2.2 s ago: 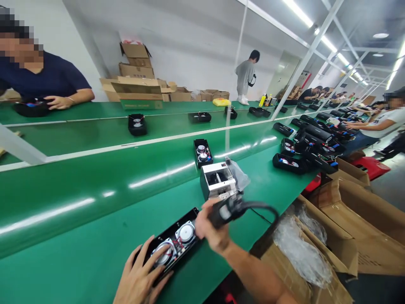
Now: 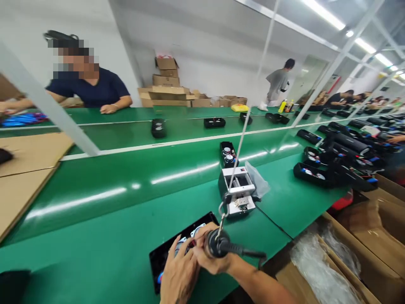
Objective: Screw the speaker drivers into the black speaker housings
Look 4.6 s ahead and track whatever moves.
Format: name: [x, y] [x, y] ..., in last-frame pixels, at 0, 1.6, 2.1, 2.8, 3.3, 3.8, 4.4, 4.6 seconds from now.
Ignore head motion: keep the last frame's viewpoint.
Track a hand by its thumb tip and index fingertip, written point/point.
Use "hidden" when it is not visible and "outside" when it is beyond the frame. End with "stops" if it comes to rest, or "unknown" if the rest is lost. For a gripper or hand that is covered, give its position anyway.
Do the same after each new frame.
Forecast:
black speaker housing with two drivers: [184, 251] [172, 166] stops
black speaker housing with two drivers: hidden outside outside [159, 266] [179, 246] [184, 247] stops
left hand: [195, 258]/[205, 250] [158, 192]/[164, 189] outside [152, 273]/[157, 257] [153, 260]/[160, 252] [158, 265]/[163, 258] [180, 266]/[176, 258] [175, 267]/[176, 262]

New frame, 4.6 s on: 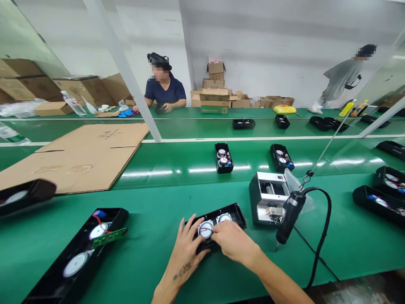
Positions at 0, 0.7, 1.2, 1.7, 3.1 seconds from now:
black speaker housing with two drivers: [215, 228] [216, 228] [215, 227] [211, 217] [210, 221]
left hand: [204, 244]/[204, 240] [201, 246]/[210, 240] [205, 247]/[212, 239] [205, 231]/[198, 225] [207, 235]/[202, 223]
right hand: [219, 239]/[215, 243] [219, 240]/[214, 243] [222, 240]/[211, 243] [208, 228]/[206, 220] [207, 234]/[208, 225]

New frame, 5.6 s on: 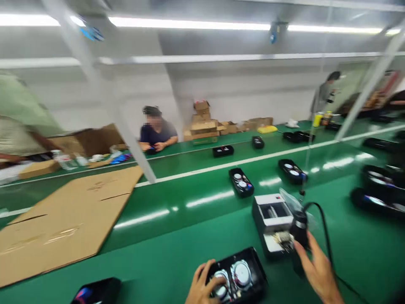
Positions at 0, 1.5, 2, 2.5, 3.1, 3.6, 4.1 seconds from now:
black corded electric screwdriver: [300, 241] hidden [249, 272] outside [315, 256] [330, 240] [294, 222]
black speaker housing with two drivers: [233, 279] [239, 273] [239, 275] [240, 274] [233, 273] [230, 274] [230, 278]
left hand: [220, 299]/[219, 287] [237, 303]/[234, 298] [235, 299]/[234, 297] [230, 294]/[240, 285] [233, 294]/[230, 290] [245, 285]/[245, 283] [251, 286]/[247, 286]

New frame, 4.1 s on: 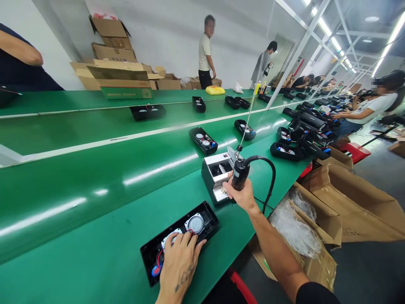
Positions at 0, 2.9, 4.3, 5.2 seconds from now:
black corded electric screwdriver: [239, 176] [240, 185] stops
black speaker housing with two drivers: [180, 241] hidden [170, 240] [150, 239]
right hand: [224, 183]/[230, 177] [224, 210]/[230, 196] [193, 235]/[187, 238] [172, 231]/[171, 229]

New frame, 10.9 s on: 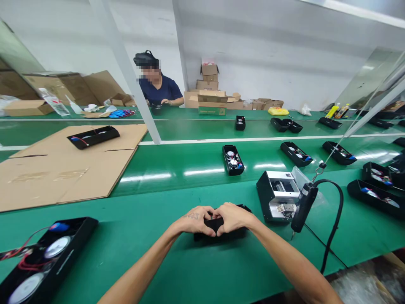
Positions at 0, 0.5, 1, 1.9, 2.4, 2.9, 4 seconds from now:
black corded electric screwdriver: [304, 208] [304, 208] [304, 208] [304, 208] [304, 208] [304, 208] [320, 219]
black speaker housing with two drivers: [221, 223] [223, 223] [222, 222] [221, 222] [221, 224] [223, 222] [231, 217]
right hand: [216, 238]/[214, 225] [217, 236]/[215, 228] [216, 237]/[216, 226] [215, 236]/[217, 224] [217, 239]/[217, 226] [214, 241]/[211, 226] [306, 212]/[308, 213]

